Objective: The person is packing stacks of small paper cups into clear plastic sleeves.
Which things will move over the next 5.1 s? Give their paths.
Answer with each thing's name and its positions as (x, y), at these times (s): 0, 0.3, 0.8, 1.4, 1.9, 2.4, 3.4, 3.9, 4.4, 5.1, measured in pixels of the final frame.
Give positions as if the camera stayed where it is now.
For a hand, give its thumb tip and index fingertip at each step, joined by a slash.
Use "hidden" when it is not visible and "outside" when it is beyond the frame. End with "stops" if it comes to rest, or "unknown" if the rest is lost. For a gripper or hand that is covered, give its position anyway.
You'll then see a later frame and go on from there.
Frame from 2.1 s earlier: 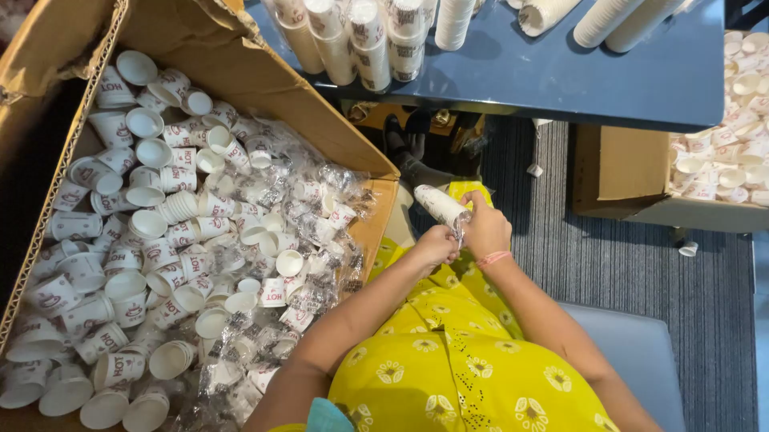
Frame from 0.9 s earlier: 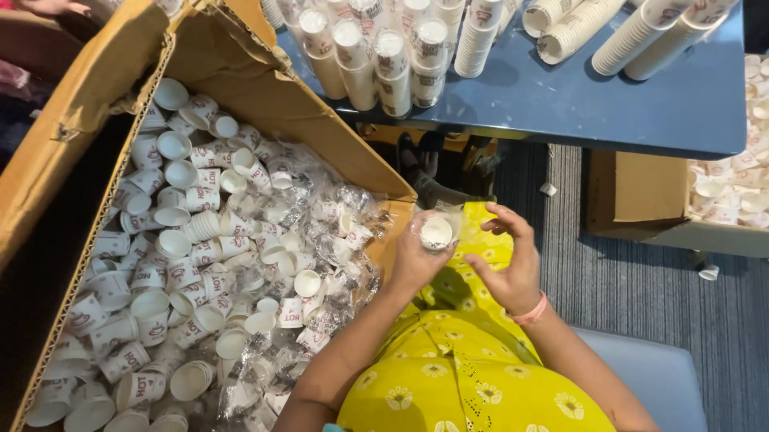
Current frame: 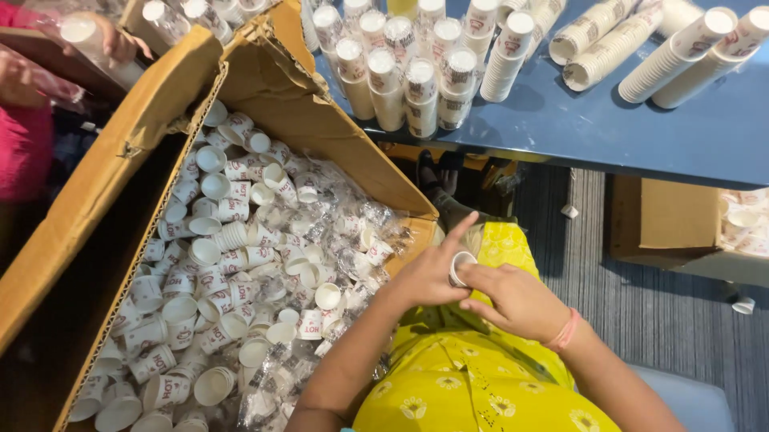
stack of paper cups in a clear sleeve: (463, 269) (485, 278) (489, 209) (490, 95) stops
clear printed plastic sleeve: hidden hidden hidden hidden (285, 192) (266, 181) (298, 266) (390, 225) (389, 244) (428, 304)
left hand: (467, 291)/(471, 211) (456, 238)/(476, 224) (440, 217)/(461, 224) (386, 231)/(394, 217) (342, 205)/(299, 176) (271, 203)/(264, 197) (225, 260)/(177, 258) (385, 248)/(383, 221) (372, 258)/(350, 233) (433, 248)/(436, 245)
right hand: (466, 305)/(461, 280) (503, 230)/(479, 233) (465, 226)/(475, 190) (486, 149)/(543, 99) (464, 265)/(474, 229) (461, 273)/(462, 246) (396, 298)/(382, 288) (430, 254)/(426, 251) (460, 243)/(459, 239) (459, 245)/(457, 222)

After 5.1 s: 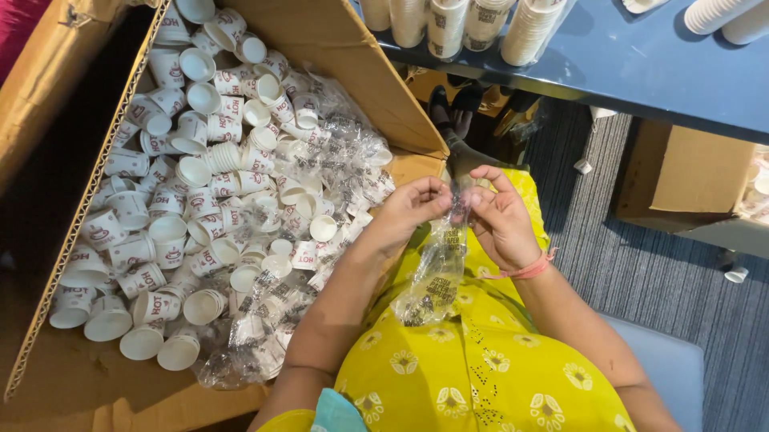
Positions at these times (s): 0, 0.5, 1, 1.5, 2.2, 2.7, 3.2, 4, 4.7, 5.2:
stack of white paper cups: hidden hidden hidden hidden hidden hidden hidden (601, 3) (500, 233) (460, 227)
clear printed plastic sleeve: (437, 258) (433, 227) (413, 202) (419, 194) (401, 191) (403, 192) (374, 185) (365, 197) (392, 180) (392, 185)
left hand: (448, 200)/(451, 198) (424, 182)/(427, 196) (428, 192)/(437, 178) (425, 196)/(425, 152) (403, 169)/(402, 155) (395, 162)/(398, 152) (350, 155)/(354, 148) (340, 170)/(342, 161) (377, 152)/(385, 138) (390, 169)/(388, 136)
right hand: (476, 199)/(476, 173) (479, 193)/(476, 174) (479, 196)/(481, 176) (471, 216)/(470, 171) (412, 275)/(413, 216) (427, 260)/(456, 207) (518, 173)/(565, 151) (559, 47)/outside (492, 245)/(500, 215) (477, 259)/(479, 218)

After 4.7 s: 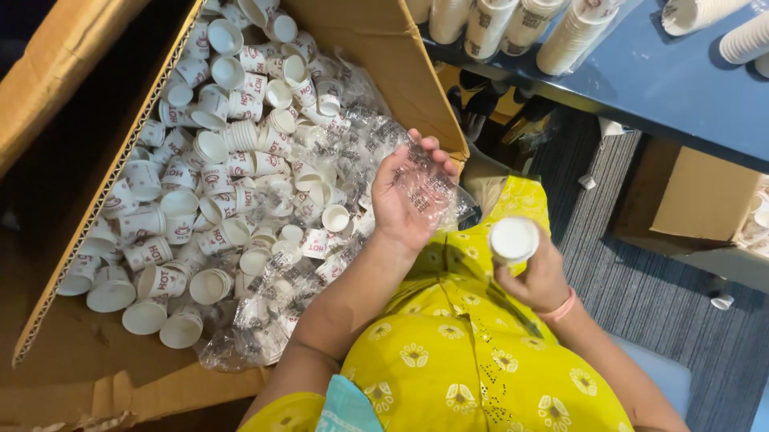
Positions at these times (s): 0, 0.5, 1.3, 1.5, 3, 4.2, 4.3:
stack of white paper cups: (514, 242) (479, 233) (464, 208) (467, 210) (495, 230) (537, 210) (542, 219)
clear printed plastic sleeve: (415, 180) (418, 185) (437, 168) (442, 168) (495, 230) (537, 208) (543, 217)
left hand: (403, 150)/(412, 137) (418, 169)/(417, 136) (471, 192)/(466, 164) (468, 185)/(468, 163) (500, 245)/(487, 260) (465, 206)/(466, 210) (471, 214)/(471, 208)
right hand: (505, 254)/(516, 225) (490, 266)/(495, 226) (472, 266)/(507, 216) (481, 239)/(495, 207) (512, 232)/(518, 224) (546, 207)/(540, 201) (557, 199)/(549, 191)

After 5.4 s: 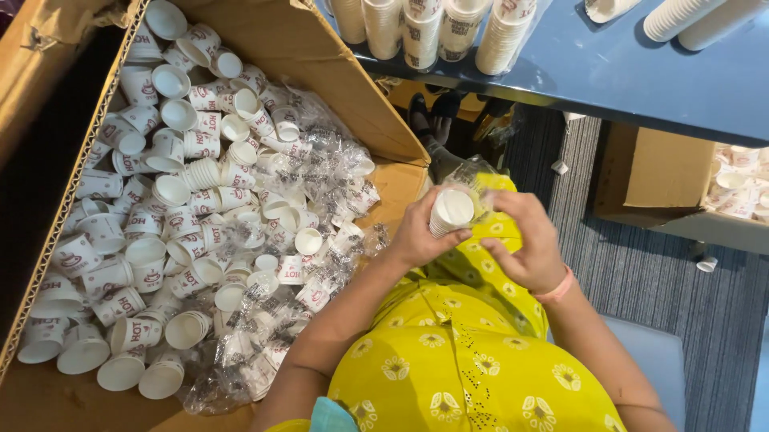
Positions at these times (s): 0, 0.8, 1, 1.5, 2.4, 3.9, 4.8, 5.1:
stack of paper cups in a clear sleeve: (506, 36) (506, 36) (506, 36) (506, 36) (506, 36) (467, 37) (436, 51) (432, 90)
stack of white paper cups: (453, 209) (435, 244) (467, 195) (428, 181) (578, 7) (502, 14) (473, 10) (473, 10)
clear printed plastic sleeve: (458, 204) (435, 244) (467, 195) (431, 184) (578, 7) (502, 14) (473, 10) (473, 10)
left hand: (471, 232)/(462, 191) (457, 205)/(468, 184) (422, 178)/(448, 162) (457, 201)/(440, 169) (456, 114)/(399, 67) (476, 85)/(380, 40) (459, 76)/(373, 54) (462, 78)/(378, 52)
right hand: (480, 237)/(492, 202) (462, 223)/(458, 217) (510, 180)/(492, 179) (451, 220)/(475, 166) (539, 51)/(575, 32) (478, 84)/outside (481, 60)/(484, 19) (490, 2)/outside

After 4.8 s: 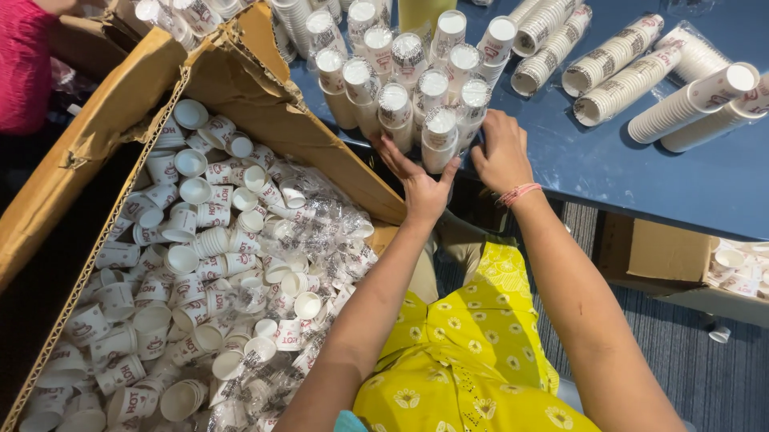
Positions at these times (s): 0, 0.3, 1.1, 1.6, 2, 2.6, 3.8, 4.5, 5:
stack of paper cups in a clear sleeve: (439, 142) (434, 174) (447, 130) (417, 127) stops
stack of white paper cups: (493, 50) (493, 50) (553, 111) (551, 119) (530, 129) (530, 132) (502, 137) stops
clear printed plastic sleeve: hidden hidden hidden hidden hidden (249, 243) (301, 248) (301, 247) (323, 249)
left hand: (460, 160)/(382, 139) (462, 161)/(387, 139) (461, 157)/(423, 155) (476, 165)/(412, 137) (442, 214)/(402, 172) (241, 244)/(246, 244) (284, 244)/(273, 243) (295, 242)/(276, 243) (312, 245)/(297, 247)
right hand: (479, 145)/(481, 113) (487, 100)/(511, 57) (521, 134)/(549, 106) (527, 147)/(552, 123) (534, 147)/(551, 123) (539, 140)/(550, 125) (391, 289)/(378, 282) (401, 338)/(381, 322) (385, 261)/(371, 255)

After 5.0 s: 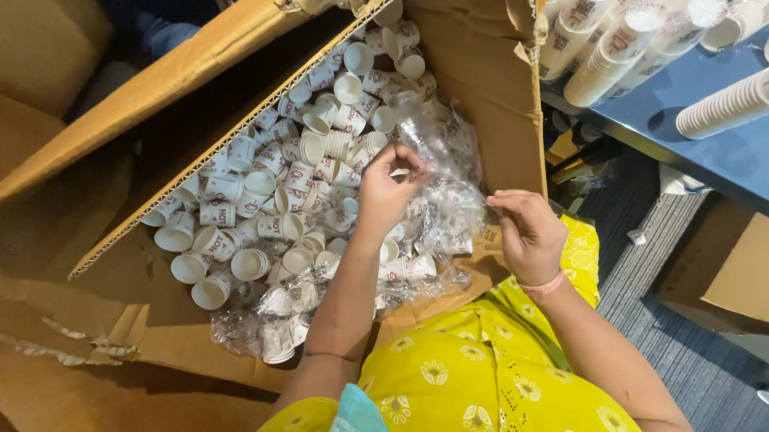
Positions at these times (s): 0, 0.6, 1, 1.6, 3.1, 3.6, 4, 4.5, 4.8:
clear printed plastic sleeve: (445, 180) (387, 170) (410, 207) (496, 212) (462, 191) (474, 190) (477, 201) (493, 199) (488, 198)
left hand: (434, 172)/(417, 170) (334, 161)/(300, 143) (351, 165)/(310, 139) (458, 182)/(469, 164) (374, 151)/(360, 142) (387, 153)/(374, 144) (401, 161)/(389, 150) (445, 194)/(383, 106) (435, 187)/(378, 104)
right hand: (503, 213)/(495, 201) (476, 236)/(472, 213) (457, 250)/(443, 220) (519, 223)/(527, 215) (503, 230)/(518, 195) (547, 207)/(571, 187) (543, 217)/(551, 205) (554, 209)/(569, 196) (559, 214)/(569, 209)

